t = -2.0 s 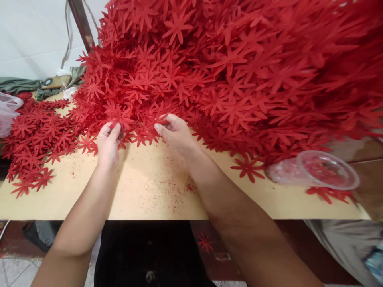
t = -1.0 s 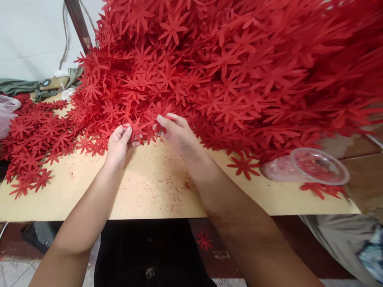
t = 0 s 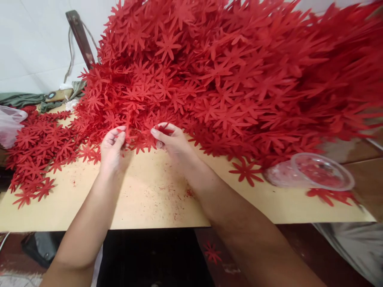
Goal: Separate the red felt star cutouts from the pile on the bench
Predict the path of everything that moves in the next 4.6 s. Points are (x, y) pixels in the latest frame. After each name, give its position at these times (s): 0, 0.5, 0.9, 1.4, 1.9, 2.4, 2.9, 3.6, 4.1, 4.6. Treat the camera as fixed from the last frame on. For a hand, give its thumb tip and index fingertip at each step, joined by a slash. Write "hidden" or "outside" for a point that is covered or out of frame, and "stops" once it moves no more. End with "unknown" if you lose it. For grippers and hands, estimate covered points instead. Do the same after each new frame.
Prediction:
stack of red felt star cutouts: (150, 132) (145, 141) (148, 135) (141, 139) (153, 128) (146, 142) (141, 138) (144, 141) (141, 140) (141, 144)
left hand: (126, 131)/(123, 129) (143, 137)/(139, 132) (128, 130)/(121, 129) (137, 134)/(132, 131) (113, 126)/(111, 124) (147, 138)/(144, 130) (132, 132)/(131, 129) (144, 137)/(140, 130) (142, 139)/(135, 137) (143, 136)/(139, 145)
right hand: (146, 130)/(155, 131) (142, 133)/(146, 138) (144, 134)/(151, 135) (140, 140)/(144, 136) (147, 129)/(154, 131) (137, 138)/(146, 145) (145, 130)/(145, 134) (143, 134)/(148, 145) (147, 131)/(147, 126) (138, 140)/(144, 142)

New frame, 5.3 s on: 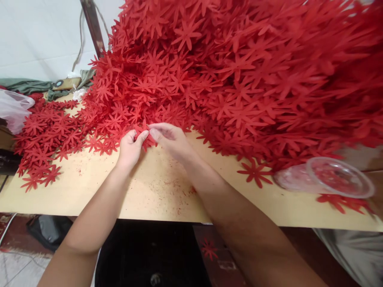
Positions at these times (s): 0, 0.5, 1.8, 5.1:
stack of red felt star cutouts: (145, 136) (162, 127) hidden hidden
right hand: (148, 130)/(148, 129) (166, 124)/(168, 120) (166, 135)/(163, 129) (232, 124)/(178, 102)

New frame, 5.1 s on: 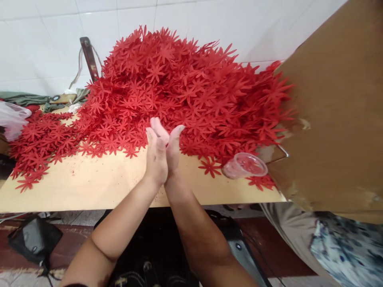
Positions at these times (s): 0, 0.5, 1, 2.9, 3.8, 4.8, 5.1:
thick stack of red felt star cutouts: (166, 146) (173, 150) hidden (168, 152) hidden (140, 153) (138, 149)
right hand: (177, 130)/(151, 117) (193, 131)/(164, 115) unknown

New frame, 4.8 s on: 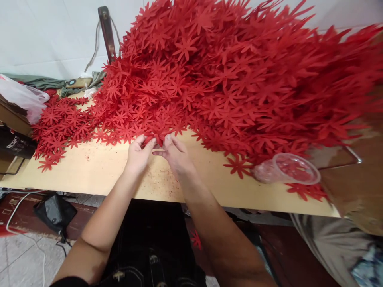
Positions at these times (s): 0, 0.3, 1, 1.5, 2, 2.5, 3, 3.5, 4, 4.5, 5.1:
thick stack of red felt star cutouts: (158, 142) (156, 138) (157, 140) (165, 136) (180, 134) (164, 136) (149, 129) (158, 133) (172, 123) (168, 134) (164, 137)
left hand: (158, 140)/(157, 137) (154, 135)/(151, 146) (158, 139)/(154, 147) (163, 139)/(154, 142) (141, 124)/(134, 122) (166, 134)/(159, 136) (156, 126)/(147, 133) (164, 143)/(159, 144) (145, 118)/(139, 120) (172, 131)/(168, 128) (156, 128)/(156, 130)
right hand: (166, 133)/(157, 139) (154, 142)/(154, 137) (155, 143)/(158, 141) (170, 132)/(176, 136) (173, 128)/(179, 136) (169, 131)/(167, 144) (158, 108)/(158, 113) (154, 134)/(158, 131) (170, 119)/(175, 127) (173, 120)/(170, 138) (159, 140)/(164, 142)

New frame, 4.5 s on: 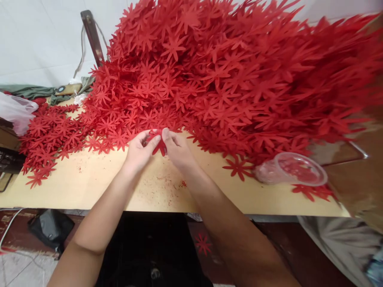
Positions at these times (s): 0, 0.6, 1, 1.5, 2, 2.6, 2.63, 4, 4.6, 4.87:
thick stack of red felt star cutouts: (160, 142) (157, 145) (155, 144) (173, 151) (169, 167) (169, 167) (169, 167) (177, 162) (157, 145) (156, 146)
left hand: (164, 138)/(160, 134) (148, 135)/(148, 136) (155, 142)/(149, 145) (118, 126)/(112, 133) (155, 147)/(148, 147) (158, 144)/(151, 148) (151, 140)/(146, 145) (130, 133)/(135, 131) (158, 144)/(157, 137) (162, 145)/(161, 142)
right hand: (164, 128)/(163, 145) (151, 148)/(158, 149) (157, 148)/(156, 147) (169, 150)/(170, 151) (153, 145)/(155, 147) (154, 141)/(162, 150) (156, 141)/(164, 150) (175, 158)/(173, 157) (156, 143)/(154, 148) (155, 136)/(153, 147)

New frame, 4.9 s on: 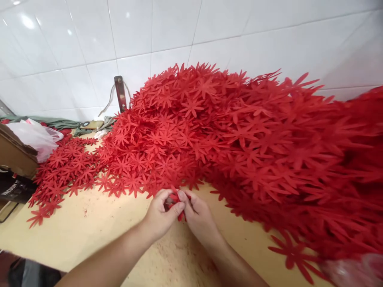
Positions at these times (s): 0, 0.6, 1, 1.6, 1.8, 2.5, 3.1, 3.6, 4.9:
thick stack of red felt star cutouts: (177, 202) (174, 202) (172, 213) (179, 218) (178, 217) (179, 209) (173, 211) (174, 206) (179, 213)
left hand: (184, 203)/(182, 196) (167, 193)/(172, 195) (132, 163)/(135, 158) (185, 211)/(185, 197) (172, 199)/(178, 199) (184, 210)/(181, 198) (176, 199)/(165, 209) (175, 203)/(174, 205) (179, 205)/(182, 218)
right hand: (176, 190)/(172, 201) (167, 199)/(171, 202) (165, 209)/(167, 210) (187, 206)/(184, 222) (172, 218)/(175, 224) (177, 199)/(179, 212) (169, 213)/(168, 196) (186, 192)/(185, 196) (182, 209)/(180, 204)

